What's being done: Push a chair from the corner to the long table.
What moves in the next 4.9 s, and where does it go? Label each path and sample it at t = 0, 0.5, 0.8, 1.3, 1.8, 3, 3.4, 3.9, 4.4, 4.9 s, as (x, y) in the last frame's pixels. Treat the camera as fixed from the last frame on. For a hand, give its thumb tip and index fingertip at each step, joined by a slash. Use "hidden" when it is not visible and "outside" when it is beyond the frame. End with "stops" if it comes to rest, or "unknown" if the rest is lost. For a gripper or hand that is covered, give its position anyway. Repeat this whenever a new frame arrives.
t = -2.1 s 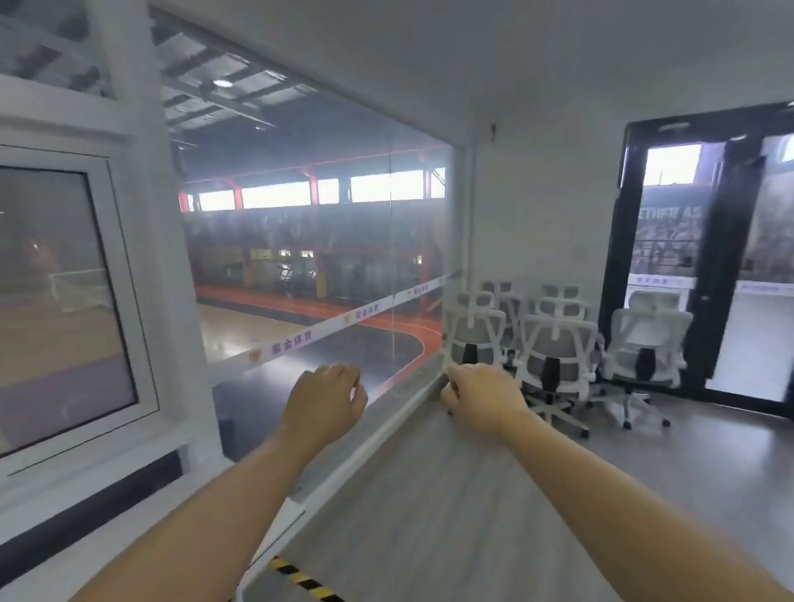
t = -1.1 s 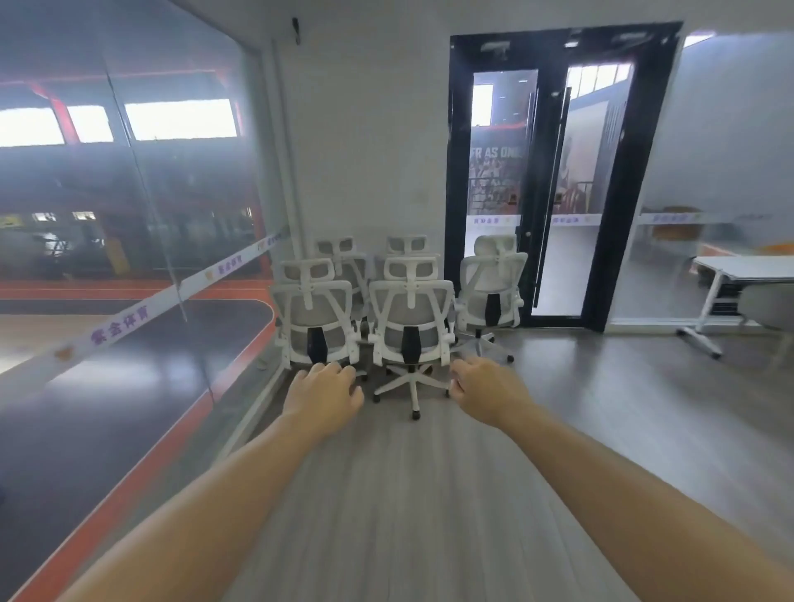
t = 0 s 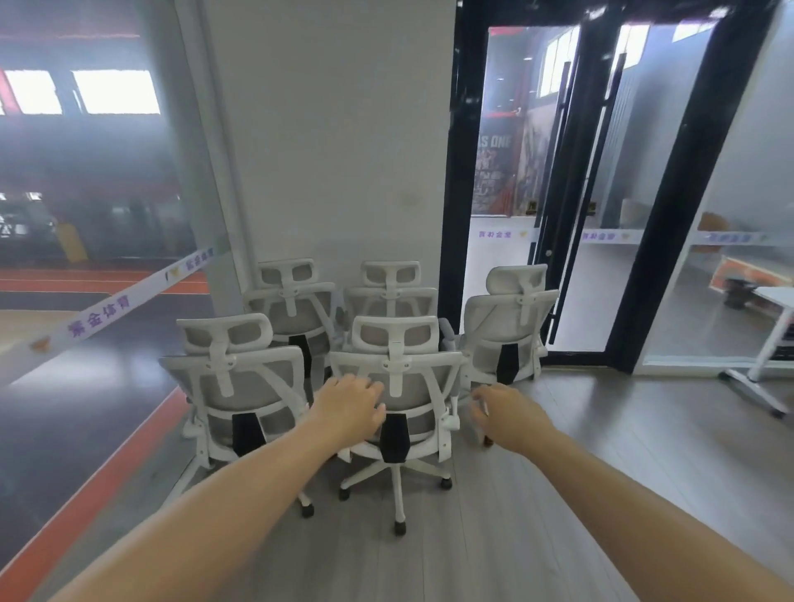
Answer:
white mesh office chair: (396, 420) (396, 420) (396, 420) (396, 416) (404, 431) outside outside outside hidden hidden
left hand: (381, 401)/(374, 391) (389, 331)/(384, 327) (384, 320)/(381, 315) (394, 325)/(379, 325) (411, 345)/(398, 341) (518, 539)/(495, 566) outside unknown
right hand: (473, 402)/(472, 398) (443, 325)/(441, 321) (418, 322)/(416, 312) (409, 332)/(412, 329) (430, 343)/(432, 340) (525, 513)/(484, 505) outside unknown

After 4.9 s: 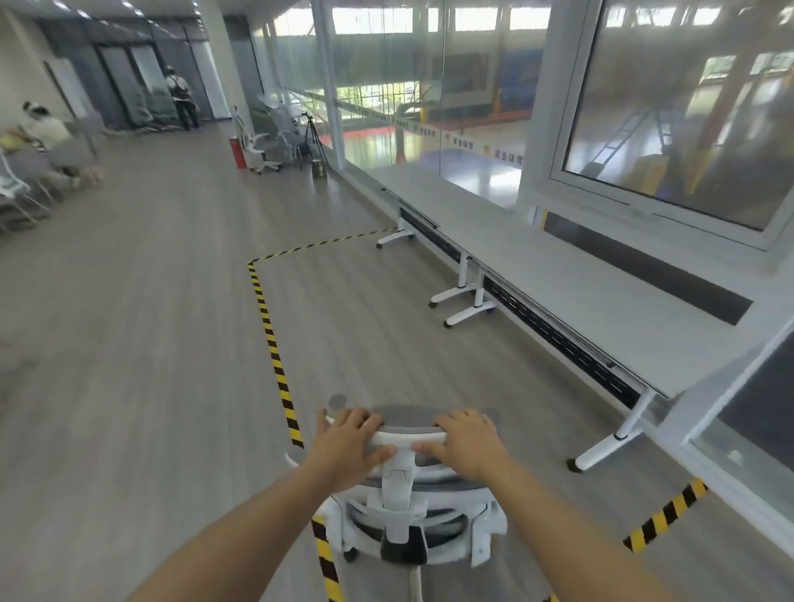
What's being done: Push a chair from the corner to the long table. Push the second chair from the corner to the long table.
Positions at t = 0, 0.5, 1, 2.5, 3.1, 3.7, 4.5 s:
white mesh office chair: (403, 503) (346, 361) (332, 290) (336, 186) (323, 169) (324, 161) (344, 149)
left hand: (393, 443)/(381, 426) (346, 326)/(342, 324) (331, 261)/(327, 261) (334, 177)/(328, 179) (325, 160)/(322, 162) (330, 154)/(330, 150) (377, 158)/(383, 159)
right hand: (413, 442)/(432, 429) (363, 323)/(381, 325) (348, 265)/(359, 264) (341, 174)/(348, 179) (331, 159)/(337, 162) (341, 153)/(343, 150) (384, 159)/(390, 159)

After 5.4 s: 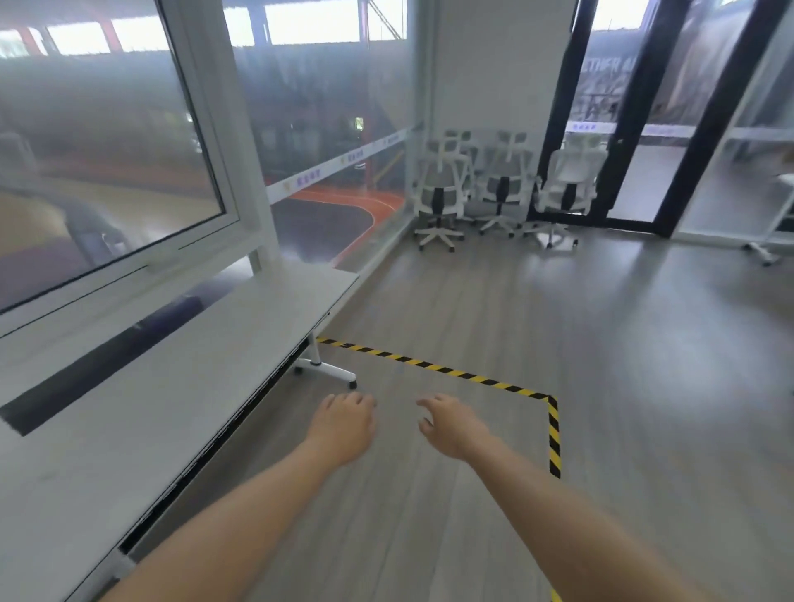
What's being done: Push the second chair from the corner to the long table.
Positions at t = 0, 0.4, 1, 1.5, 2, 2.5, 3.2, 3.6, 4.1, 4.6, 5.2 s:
left hand: (370, 417)/(372, 403) (434, 344)/(434, 340) (464, 265)/(465, 265) (478, 212)/(476, 212) (468, 180)/(468, 181) (473, 158)/(472, 160) (451, 135)/(451, 137) (445, 132)/(446, 133) (439, 130)/(437, 131) (440, 139)/(435, 142) (451, 144)/(445, 145)
right hand: (421, 415)/(418, 398) (470, 351)/(470, 344) (487, 272)/(487, 270) (502, 219)/(502, 220) (491, 183)/(491, 183) (493, 159)/(493, 159) (466, 137)/(465, 139) (460, 133)/(459, 134) (448, 129)/(448, 132) (443, 136)/(446, 145) (455, 138)/(458, 143)

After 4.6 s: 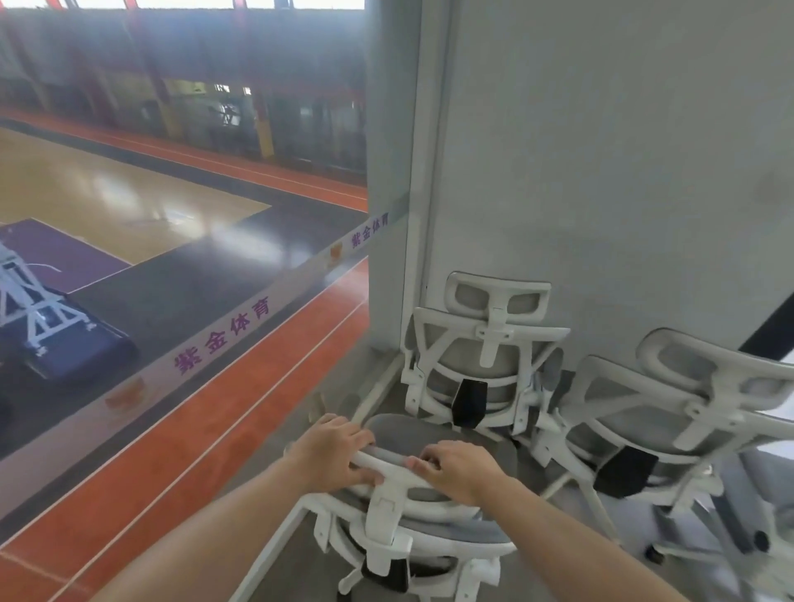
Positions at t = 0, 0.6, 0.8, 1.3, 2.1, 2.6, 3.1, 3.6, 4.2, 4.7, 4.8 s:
white mesh office chair: (403, 521) (422, 555) (429, 582) outside outside hidden hidden hidden hidden hidden hidden
left hand: (382, 476)/(369, 439) (441, 542)/(403, 528) (469, 601)/(422, 591) outside unknown
right hand: (404, 458)/(424, 468) (471, 499)/(490, 504) (495, 539)/(494, 531) outside unknown

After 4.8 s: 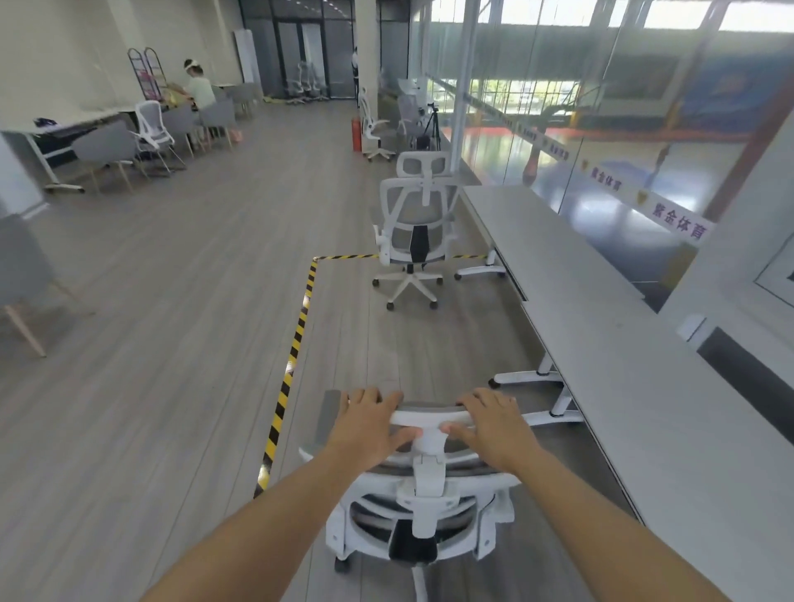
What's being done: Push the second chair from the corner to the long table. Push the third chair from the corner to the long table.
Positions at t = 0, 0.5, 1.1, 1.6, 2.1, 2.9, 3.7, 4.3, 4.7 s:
white mesh office chair: (418, 496) (438, 313) (435, 240) (447, 210) (447, 199) (472, 184) hidden hidden hidden
left hand: (418, 426)/(401, 400) (436, 289)/(421, 281) (437, 227)/(426, 225) (448, 198)/(437, 199) (456, 190)/(450, 187) (559, 236)/(570, 239) outside unknown
right hand: (444, 423)/(459, 406) (453, 289)/(460, 286) (450, 224)/(457, 227) (457, 199)/(461, 202) (468, 194)/(469, 186) (572, 249)/(588, 254) outside unknown

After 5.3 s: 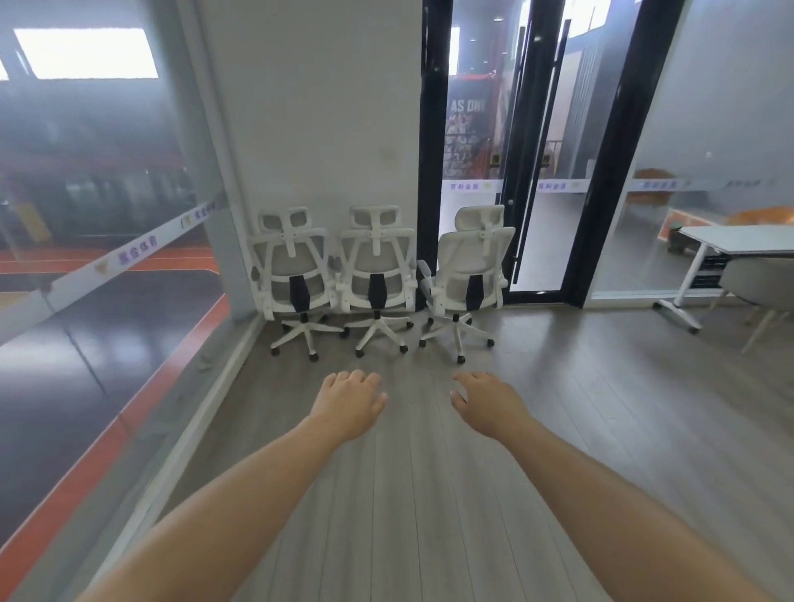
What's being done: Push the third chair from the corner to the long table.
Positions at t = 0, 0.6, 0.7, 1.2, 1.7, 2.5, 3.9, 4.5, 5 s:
white mesh office chair: (470, 279) (470, 279) (470, 279) (470, 279) (470, 279) (470, 281) (508, 324) (555, 370) (611, 433)
left hand: (382, 393)/(374, 381) (461, 275)/(455, 272) (471, 264)/(466, 262) (484, 221)/(479, 222) (487, 201)/(483, 202) (484, 210)/(474, 213) (549, 242)/(540, 245) (622, 275)/(613, 282) (708, 311)/(698, 334)
right hand: (455, 391)/(456, 375) (500, 278)/(503, 275) (508, 264)/(510, 263) (515, 223)/(515, 222) (508, 200)/(508, 199) (488, 207)/(490, 214) (547, 237)/(535, 241) (617, 267)/(588, 275) (697, 306)/(656, 325)

